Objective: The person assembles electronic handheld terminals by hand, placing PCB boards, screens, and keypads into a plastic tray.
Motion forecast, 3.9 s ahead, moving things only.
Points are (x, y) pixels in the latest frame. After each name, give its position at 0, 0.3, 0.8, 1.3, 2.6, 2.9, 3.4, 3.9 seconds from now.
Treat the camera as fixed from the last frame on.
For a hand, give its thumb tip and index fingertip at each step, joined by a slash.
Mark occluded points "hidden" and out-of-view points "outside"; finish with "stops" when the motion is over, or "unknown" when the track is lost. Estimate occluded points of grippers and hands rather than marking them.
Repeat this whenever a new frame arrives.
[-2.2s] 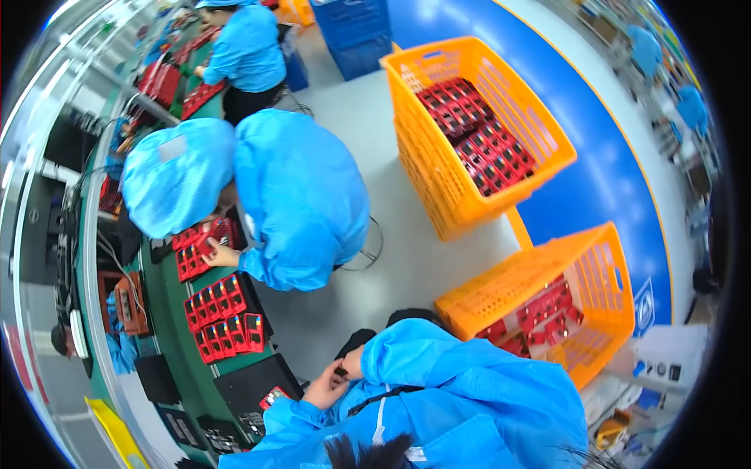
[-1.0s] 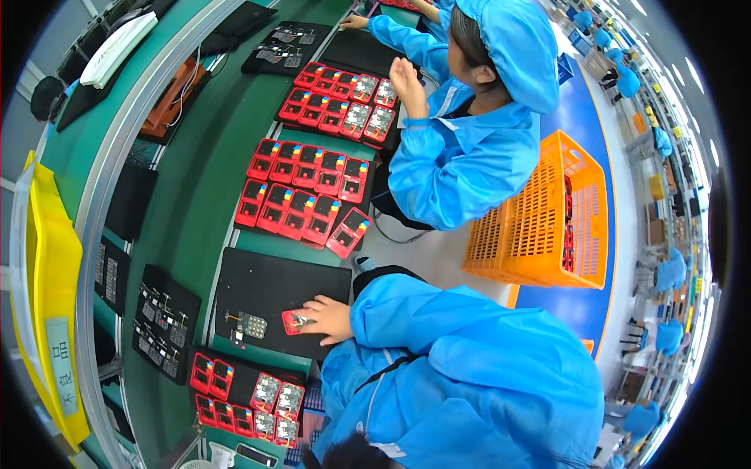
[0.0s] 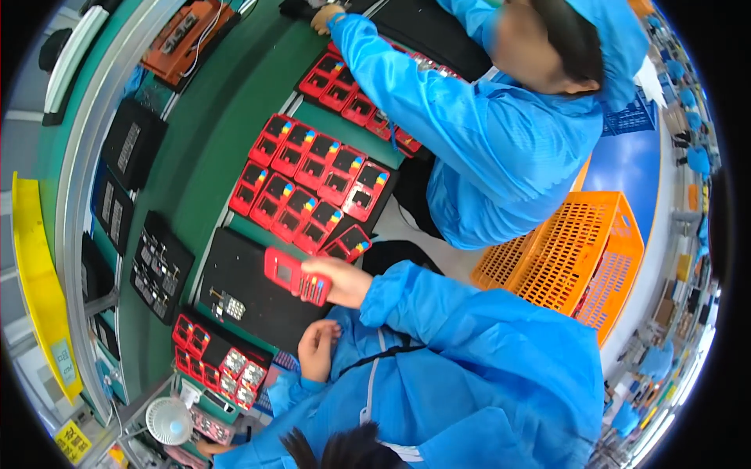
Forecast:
red terminal housing with circuit board: (297, 277) (308, 261) (307, 289) (292, 293) (287, 294) (282, 309) (287, 238) (308, 222)
left hand: (327, 327)/(334, 324) (315, 295)/(325, 292) (312, 318)/(318, 313) (255, 329)/(248, 317) (288, 350)/(287, 344) (280, 361)/(280, 354) (248, 328)/(243, 307) (258, 296)/(252, 265)
right hand: (305, 264)/(293, 269) (320, 235)/(299, 240) (289, 292)/(286, 291) (271, 282)/(258, 301) (274, 320)/(269, 304) (285, 328)/(271, 325) (268, 264)/(256, 261) (299, 245)/(281, 239)

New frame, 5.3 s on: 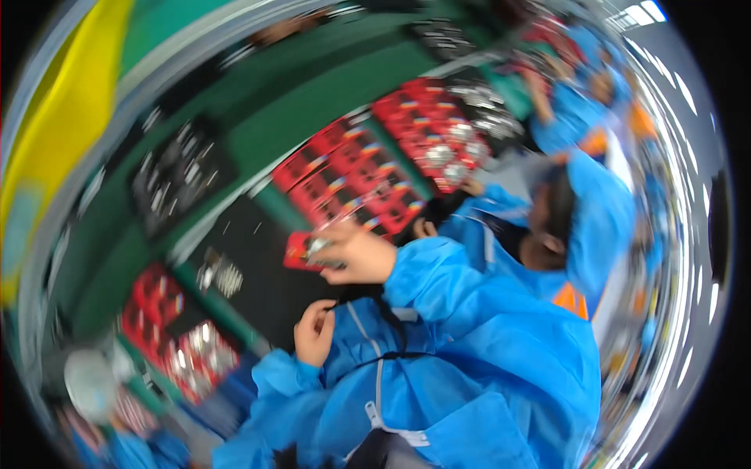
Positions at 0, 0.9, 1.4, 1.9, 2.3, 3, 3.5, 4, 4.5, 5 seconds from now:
red terminal housing with circuit board: (311, 251) (179, 325) stops
circuit board with screen: (221, 276) (221, 276) (223, 265) (238, 271) (259, 333) (204, 349) (175, 356) (161, 352) stops
clear protective film with red tab: hidden hidden hidden hidden (225, 335) (185, 358) (165, 370) (147, 368) stops
left hand: (331, 314)/(331, 305) (203, 397)/(202, 392) (210, 394)/(209, 389) (232, 382)/(232, 376) (241, 353)/(224, 346) (223, 373)/(222, 368) (146, 398)/(140, 392) (143, 372)/(140, 367) stops
right hand: (330, 273)/(315, 260) (163, 351)/(151, 345) (205, 294)/(199, 283) (223, 293)/(218, 283) (235, 332)/(228, 315) (213, 372)/(204, 365) (158, 377)/(146, 370) (148, 373)/(136, 370) (146, 370)/(133, 369) (143, 370)/(132, 363)

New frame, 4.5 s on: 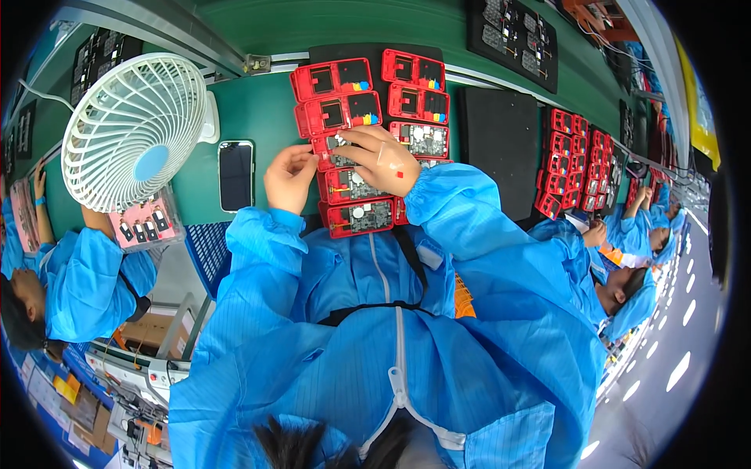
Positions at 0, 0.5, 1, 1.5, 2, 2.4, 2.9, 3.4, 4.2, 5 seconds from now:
circuit board with screen: (339, 150) (352, 150) (352, 154) hidden hidden hidden hidden (362, 161) (357, 151) (364, 149)
red terminal front housing: (332, 150) (345, 151) (340, 153) (354, 157) (370, 161) (360, 177) (361, 181) (352, 157) (349, 151) (358, 149)
clear protective film with red tab: (393, 164) (414, 162) (411, 173) (380, 214) (361, 190) (363, 195) (369, 197) hidden hidden hidden
left hand: (315, 158)/(310, 148) (318, 157)/(311, 146) (318, 158)/(311, 146) (367, 205)/(368, 191) (337, 187)/(337, 170) (345, 197)/(347, 182) (358, 201)/(354, 185) (287, 188)/(277, 174) (349, 171)/(353, 145) (333, 217)/(348, 213)
right hand: (359, 167)/(337, 150) (367, 165)/(360, 140) (363, 179)/(358, 151) (335, 221)/(334, 198) (412, 182)/(373, 171) (400, 201)/(359, 190) (402, 209)/(363, 196) (369, 198)/(368, 173) (369, 184)/(365, 160) (519, 173)/(531, 162)

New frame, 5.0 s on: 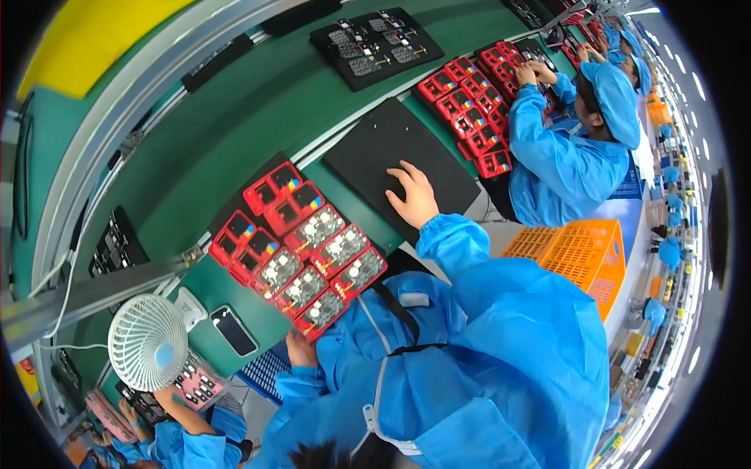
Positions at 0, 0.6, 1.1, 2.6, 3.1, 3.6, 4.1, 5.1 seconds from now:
black foam tray of circuit boards: (375, 47) (384, 40) (382, 41) (405, 163) (397, 177) stops
left hand: (283, 329)/(299, 316) (302, 347)/(312, 338) (311, 350)/(318, 347) (403, 199)/(412, 197) (412, 291)/(418, 287) (329, 336)/(328, 331) (283, 319)/(283, 317) (290, 320)/(288, 323)
right hand: (386, 190)/(389, 170) (398, 54)/(397, 62) (403, 47)/(402, 50) (448, 125)/(438, 119) (445, 161)/(446, 144) (352, 275)/(349, 266) (276, 230)/(273, 221) (316, 222)/(315, 212)

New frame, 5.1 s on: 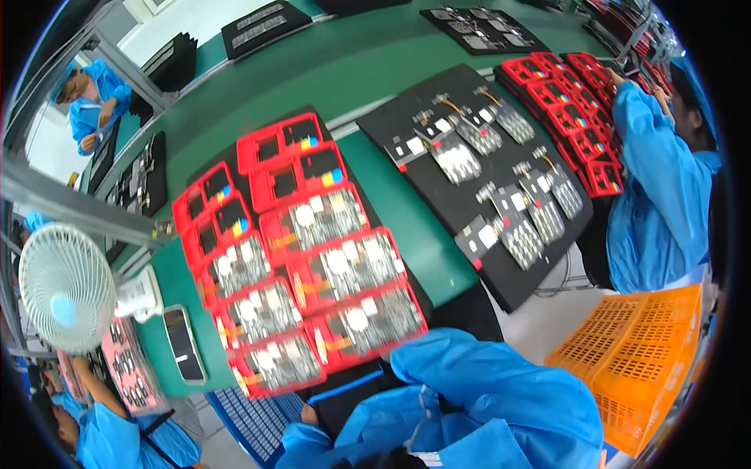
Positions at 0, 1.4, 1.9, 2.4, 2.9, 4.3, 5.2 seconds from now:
circuit board with screen: (562, 193) (562, 193) (562, 194) (552, 187) (549, 353) hidden (303, 192)
clear protective film with red tab: hidden hidden hidden hidden (582, 337) hidden (373, 185)
left hand: (284, 378)/(282, 381) (333, 363)/(319, 355) (449, 389)/(457, 374) (465, 387)/(476, 372) (557, 366)/(561, 354) (563, 384)/(577, 363) (185, 259)/(184, 234)
right hand: (350, 246)/(352, 232) (592, 268)/(595, 263) (574, 213)/(590, 200) (580, 201)/(588, 183) (598, 335)/(579, 295) (533, 373)/(531, 357) (292, 215)/(275, 190)

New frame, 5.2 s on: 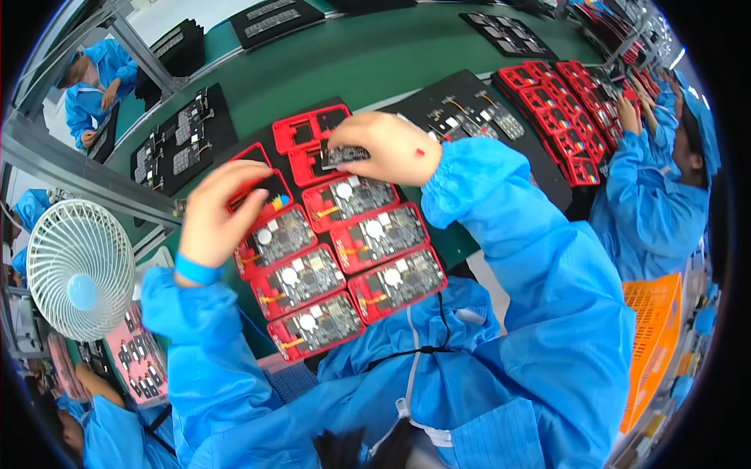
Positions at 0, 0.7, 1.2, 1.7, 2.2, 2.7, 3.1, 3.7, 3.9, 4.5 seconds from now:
circuit board with screen: (344, 155) (322, 151) (327, 147) (288, 162) (259, 182) hidden hidden hidden hidden hidden
red terminal front housing: (319, 163) (316, 158) (321, 155) (279, 169) (257, 184) (288, 127) (291, 130) stops
clear protective film with red tab: (414, 149) (388, 130) (408, 124) (386, 156) (327, 171) (244, 154) (247, 160) (251, 167) (252, 169) (259, 133)
left hand: (257, 196)/(261, 174) (284, 173)/(284, 157) (294, 177)/(297, 163) (261, 177)/(258, 149) (290, 171)/(282, 157) (238, 154)/(230, 145) (231, 171)/(226, 173) (242, 167)/(238, 159) (242, 166)/(239, 162) (237, 149)/(237, 141)
right hand: (349, 167)/(338, 146) (338, 148)/(311, 139) (349, 149)/(346, 143) (313, 186)/(300, 164) (276, 204)/(270, 188) (296, 108)/(264, 128) (299, 108)/(264, 132) (300, 109)/(266, 132) (306, 104)/(273, 128) (303, 111)/(270, 133)

